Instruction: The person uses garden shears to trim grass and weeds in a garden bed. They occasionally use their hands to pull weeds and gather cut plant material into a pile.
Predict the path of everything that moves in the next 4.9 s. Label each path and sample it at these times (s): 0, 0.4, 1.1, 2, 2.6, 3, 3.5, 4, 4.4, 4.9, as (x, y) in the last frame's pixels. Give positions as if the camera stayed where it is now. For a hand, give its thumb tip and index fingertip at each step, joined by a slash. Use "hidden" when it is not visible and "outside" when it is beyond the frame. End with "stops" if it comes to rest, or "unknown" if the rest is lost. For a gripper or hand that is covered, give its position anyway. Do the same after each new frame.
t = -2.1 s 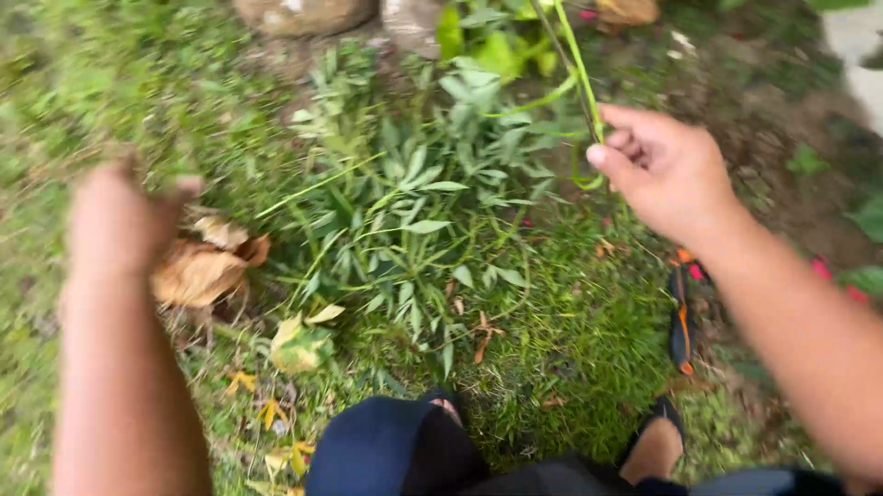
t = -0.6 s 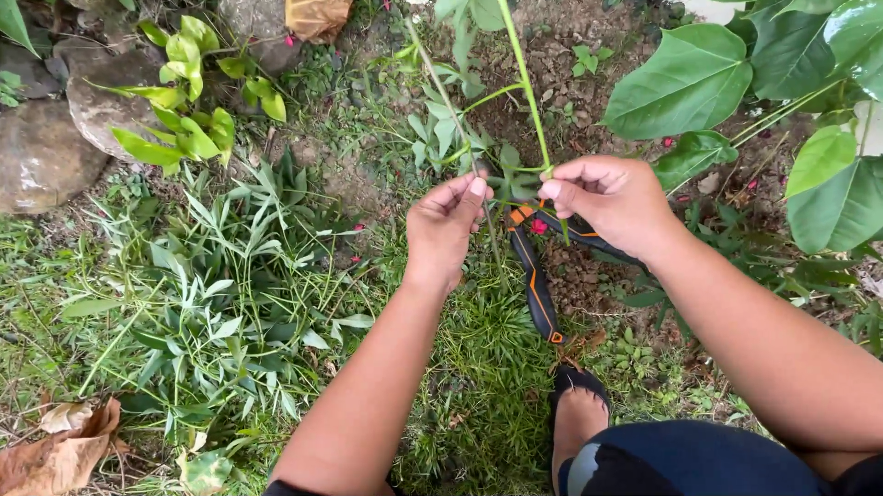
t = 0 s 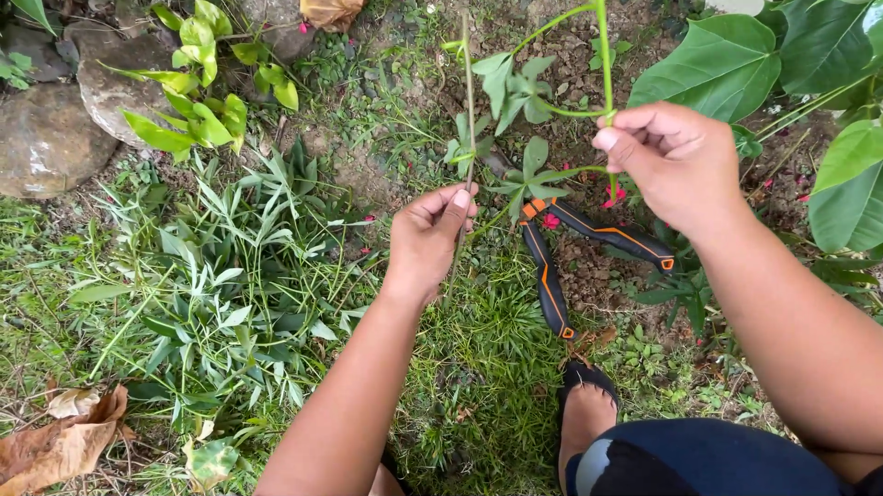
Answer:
green leafy stem cutting: (604, 69) (700, 44) (604, 62) (442, 96) (411, 115) (417, 96) (454, 102) (457, 87) (369, 39) (384, 40)
brownish leafy stem cutting: (469, 110) (384, 126) (389, 210) (417, 117) (422, 138) (426, 117) (439, 118) (457, 111) (380, 54) (394, 50)
left hand: (465, 199)/(477, 202) (380, 199)/(393, 191) (389, 214)/(395, 214) (351, 189)/(352, 177) (449, 179)/(460, 170) (475, 150)/(474, 148) (475, 148)/(478, 141) (495, 152)/(498, 143) (462, 82)/(461, 74) (468, 55)/(474, 66)
right hand: (601, 140)/(605, 127) (686, 78)/(696, 68) (527, 162)/(515, 165) (508, 179)/(506, 173) (501, 213)/(496, 204) (505, 201)/(499, 196) (508, 197)/(501, 198) (512, 201)/(502, 198) (568, 144)/(558, 129) (501, 121)/(513, 112)

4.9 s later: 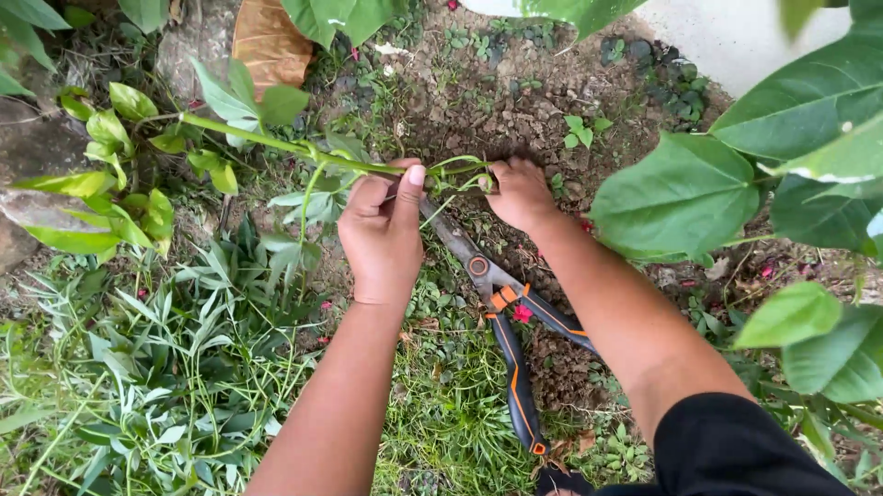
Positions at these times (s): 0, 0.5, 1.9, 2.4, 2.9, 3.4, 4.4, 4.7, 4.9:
black and orange garden shears: (506, 296) (506, 296) (506, 296) (505, 296) (490, 341) (556, 355) (581, 297) (579, 283) (630, 301)
green leafy stem cutting: (317, 153) (375, 120) (390, 139) (389, 164) (360, 167) (407, 99) stops
brownish leafy stem cutting: (331, 163) (385, 131) (399, 148) (397, 170) (368, 175) (401, 111) stops
left hand: (417, 171)/(425, 180) (453, 146)/(453, 147) (453, 154)/(456, 160) (452, 180)/(458, 196) (366, 178)/(364, 195) (516, 312)/(532, 331) (577, 273)/(579, 289) (579, 277)/(587, 282) (620, 286)/(626, 302)
right hand: (477, 188)/(492, 173) (479, 191)/(487, 176) (524, 285)/(521, 269) (557, 355)/(569, 329) (554, 406)/(550, 362) (621, 443)/(598, 391) (738, 385)/(711, 392) (760, 401)/(741, 405) (866, 366)/(813, 375)

